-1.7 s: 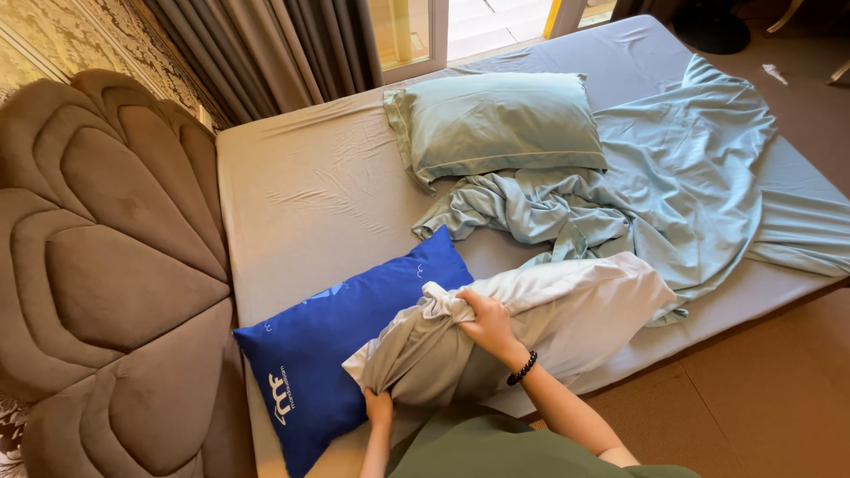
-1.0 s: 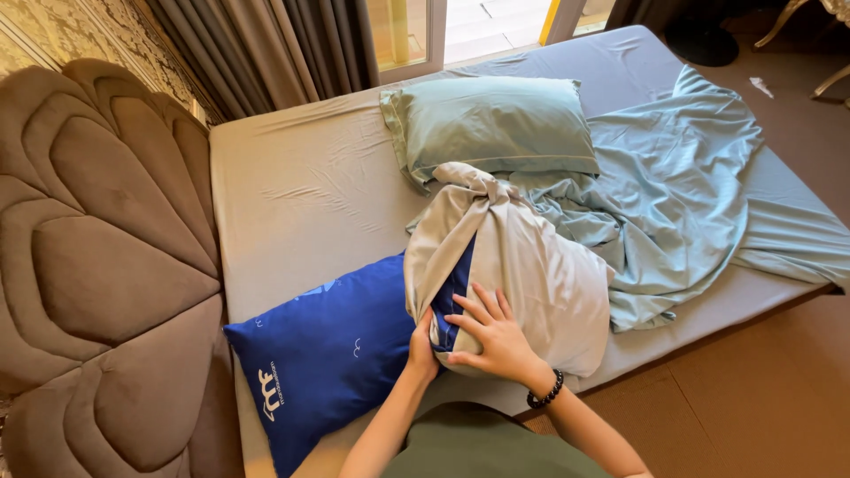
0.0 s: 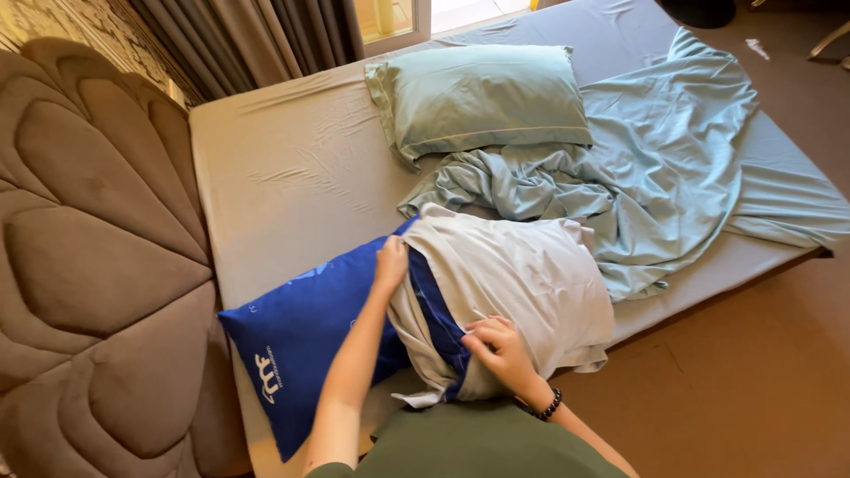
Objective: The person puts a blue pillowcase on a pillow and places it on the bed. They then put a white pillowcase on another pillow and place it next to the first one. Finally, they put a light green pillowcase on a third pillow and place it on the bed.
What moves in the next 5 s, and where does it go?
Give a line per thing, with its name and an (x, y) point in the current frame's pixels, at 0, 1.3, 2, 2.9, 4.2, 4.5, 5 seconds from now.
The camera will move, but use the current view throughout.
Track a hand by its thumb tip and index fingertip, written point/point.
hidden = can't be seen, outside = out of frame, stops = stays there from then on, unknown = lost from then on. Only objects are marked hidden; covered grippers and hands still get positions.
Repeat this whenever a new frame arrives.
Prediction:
blue pillow with sailboat print: (438, 312) (492, 292) hidden (497, 287) (471, 233) stops
white pillowcase: (511, 295) (545, 301) (539, 320) (576, 306) (564, 273) (563, 274) (568, 280)
left hand: (404, 240)/(403, 237) (487, 276)/(458, 260) (486, 297)/(477, 303) (461, 317)/(452, 295) (461, 314)/(480, 334) (453, 296)/(450, 297) (472, 278)/(464, 292)
right hand: (465, 345)/(473, 345) (557, 221)/(545, 216) (498, 271)/(506, 276) (539, 260)/(550, 256) (506, 304)/(491, 291) (501, 312)/(486, 308) (510, 324)/(492, 315)

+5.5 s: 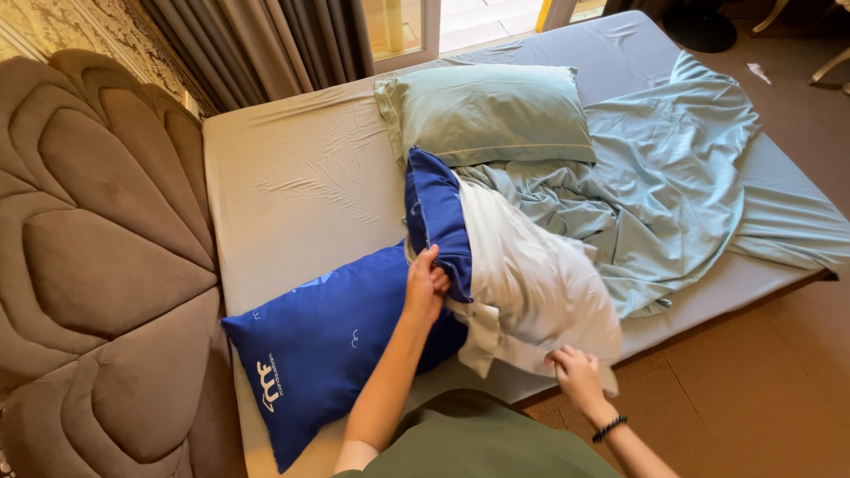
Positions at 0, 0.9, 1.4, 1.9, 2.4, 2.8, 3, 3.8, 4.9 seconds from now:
blue pillow with sailboat print: (438, 226) (447, 276) (384, 335) (428, 338) (463, 335) (439, 315) (408, 301) (387, 283) (399, 324)
white pillowcase: (534, 285) (547, 290) (496, 306) (536, 312) (573, 310) (554, 290) (531, 279) (509, 276) (523, 266)
left hand: (435, 249)/(430, 267) (425, 277)/(423, 288) (358, 289)/(332, 300) (444, 289)/(434, 278) (434, 310)/(434, 299) (400, 285)/(393, 270) (375, 279)/(333, 269) (392, 344)/(393, 320) (370, 372)/(373, 358)
right hand: (549, 362)/(543, 361) (549, 339)/(556, 333) (487, 328)/(487, 322) (472, 265)/(485, 251) (563, 266)/(565, 264) (555, 255)/(556, 252) (470, 286)/(483, 261) (428, 374)/(412, 358) (561, 316)/(563, 312)

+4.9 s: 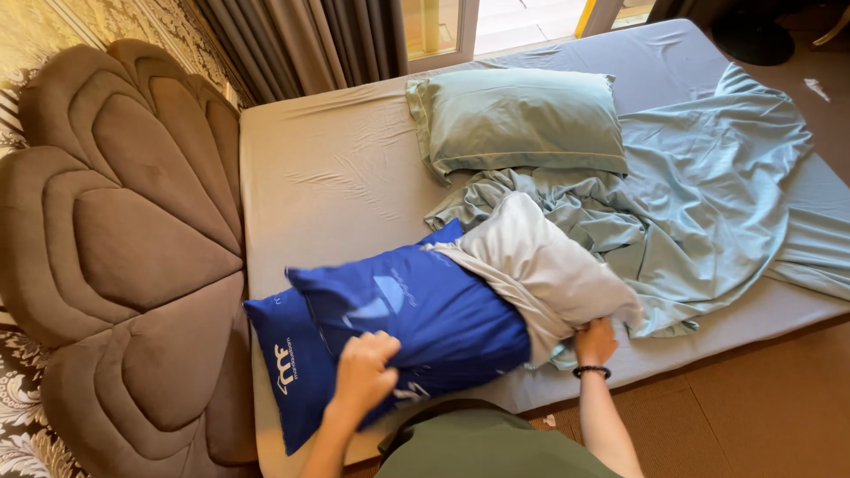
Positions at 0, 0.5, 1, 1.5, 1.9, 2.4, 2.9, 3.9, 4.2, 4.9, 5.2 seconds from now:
blue pillow with sailboat print: (418, 321) (387, 331) (391, 339) (407, 343) (403, 335) (399, 342) (434, 352) (398, 311) (387, 306) stops
white pillowcase: (547, 272) (522, 278) (523, 290) (538, 253) (522, 274) (548, 296) (591, 308) (561, 309) stops
left hand: (387, 366)/(391, 352) (445, 330)/(420, 289) (469, 321)/(449, 319) (487, 375)/(467, 376) (463, 305)/(442, 295) (479, 294)/(465, 296) (497, 347)/(477, 357) (426, 320)/(408, 294) (316, 342)/(292, 334) (303, 335)/(274, 339) (300, 344)/(296, 345)
right hand: (584, 326)/(586, 321) (510, 336)/(533, 322) (484, 314)/(484, 289) (565, 298)/(568, 271) (547, 309)/(540, 290) (492, 303)/(518, 273) (606, 289)/(608, 280) (418, 311)/(416, 291) (502, 272)/(513, 253) (494, 278)/(518, 253) (501, 268)/(523, 269)

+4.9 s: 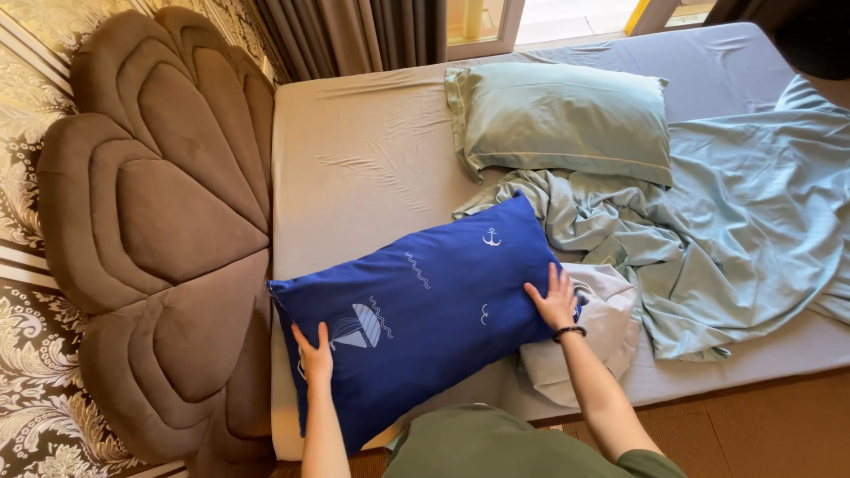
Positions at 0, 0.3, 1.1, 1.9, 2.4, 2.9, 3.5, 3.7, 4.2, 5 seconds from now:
blue pillow with white logo: (307, 342) (307, 342) (307, 342) (422, 313) (426, 263) (355, 173) stops
blue pillow with sailboat print: (418, 308) (418, 307) (277, 255) stops
left hand: (327, 323)/(298, 323) (324, 331)/(319, 331) (317, 303)/(295, 318) (366, 334)/(372, 343) (421, 363)/(416, 370) (399, 327)/(393, 340) (372, 228)/(331, 201) (404, 281)/(368, 233) (411, 278)/(378, 230) (409, 290)/(385, 251)
right hand: (524, 286)/(552, 263) (534, 277)/(555, 280) (457, 294)/(460, 277) (494, 332)/(479, 355) (531, 283)/(504, 279) (452, 330)/(457, 315) (531, 373)/(531, 377) (527, 348)/(526, 349) (496, 207)/(493, 213) (488, 172)/(482, 189)

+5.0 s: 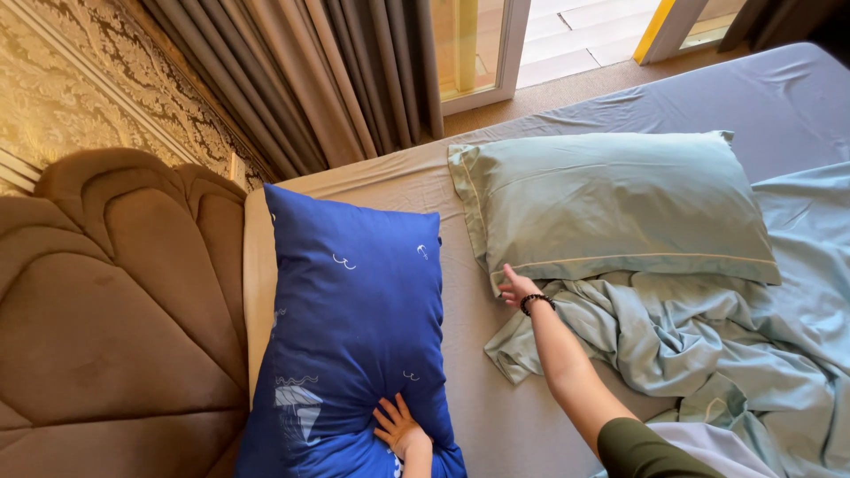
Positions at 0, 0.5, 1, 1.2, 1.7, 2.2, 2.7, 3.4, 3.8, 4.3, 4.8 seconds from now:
pillow in light green pillowcase: (611, 208) (616, 208) (595, 253) (593, 298) (576, 441) outside outside outside outside outside (513, 378)
left hand: (428, 436)/(393, 389) (432, 437)/(397, 390) (443, 430)/(404, 378) (450, 422)/(407, 373) (430, 422)/(465, 423) (441, 433)/(448, 414) outside/(491, 460) outside/(459, 439) (497, 442)/(473, 410) (446, 435)/(415, 404) (499, 429)/(469, 397)
right hand: (504, 266)/(499, 281) (492, 291)/(492, 299) (537, 391)/(541, 395) (526, 425)/(528, 430) outside outside outside outside/(544, 464) (550, 463)/(537, 424) (504, 457)/(490, 424) (555, 378)/(541, 372)

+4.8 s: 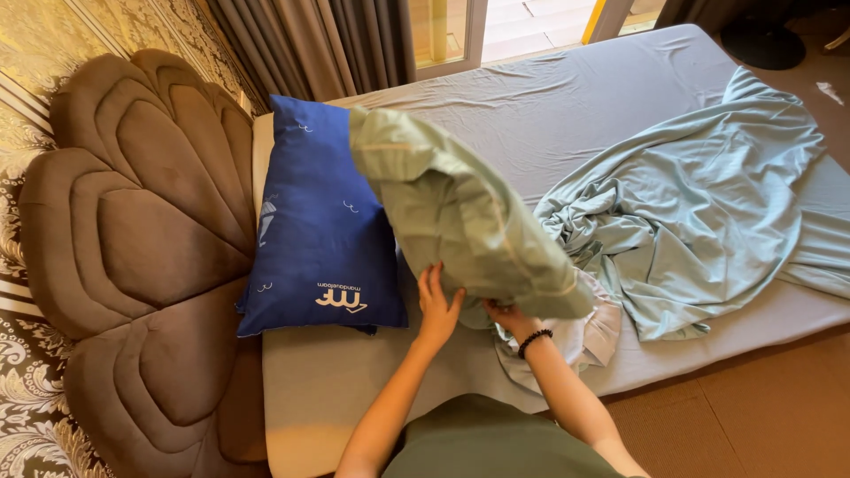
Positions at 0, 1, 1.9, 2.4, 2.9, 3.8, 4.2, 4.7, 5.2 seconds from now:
pillow in light green pillowcase: (465, 226) (517, 250) (509, 270) (500, 264) (501, 268) (502, 268) (489, 263) (480, 265) (451, 274)
left hand: (458, 288)/(436, 263) (472, 288)/(465, 268) (415, 303)/(424, 298) (512, 315)/(502, 298) (498, 315)/(486, 312) (490, 327)/(484, 322) (516, 310)/(530, 300) (542, 317)/(551, 310) (510, 364)/(518, 358)
right hand: (509, 280)/(498, 276) (448, 304)/(443, 282) (523, 306)/(528, 291) (520, 312)/(519, 309) (528, 317)/(544, 298) (593, 308)/(593, 283) (539, 316)/(563, 290) (606, 291)/(603, 275) (553, 274)/(555, 260)

